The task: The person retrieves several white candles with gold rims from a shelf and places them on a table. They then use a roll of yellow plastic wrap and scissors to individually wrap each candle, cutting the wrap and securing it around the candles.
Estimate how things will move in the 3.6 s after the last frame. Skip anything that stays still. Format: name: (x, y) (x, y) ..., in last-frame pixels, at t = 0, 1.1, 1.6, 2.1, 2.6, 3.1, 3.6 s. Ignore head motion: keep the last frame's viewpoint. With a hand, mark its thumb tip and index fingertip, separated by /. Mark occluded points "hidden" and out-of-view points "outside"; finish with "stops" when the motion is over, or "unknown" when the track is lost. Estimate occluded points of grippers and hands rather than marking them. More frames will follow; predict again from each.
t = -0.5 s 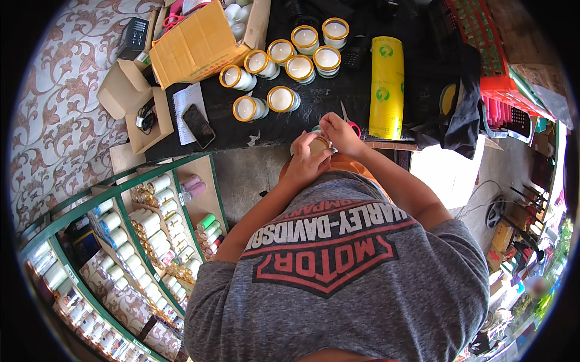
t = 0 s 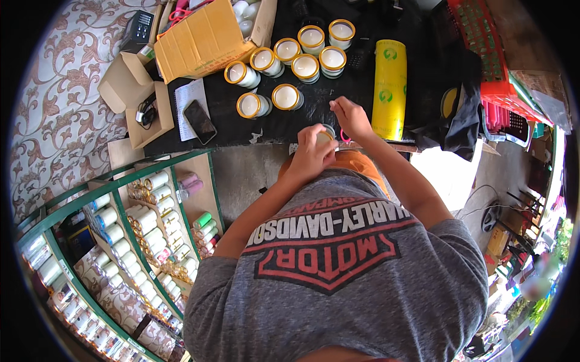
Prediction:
white candle with gold rim: (324, 138) (320, 129) (334, 98) stops
white candle with gold rim: (252, 106) (252, 106) (253, 108) (263, 124) (301, 146) (344, 143) (392, 137)
left hand: (331, 155)/(336, 144) (322, 143)/(320, 116) (263, 124)/(253, 101) (272, 133)/(259, 111) (304, 157)/(296, 132) (344, 157)/(347, 130) (394, 157)/(399, 112)
right hand: (331, 108)/(335, 108) (310, 142)/(317, 112) (324, 104)/(339, 81) (280, 118)/(278, 105) (302, 130)/(310, 131) (353, 125)/(352, 131) (408, 120)/(398, 128)

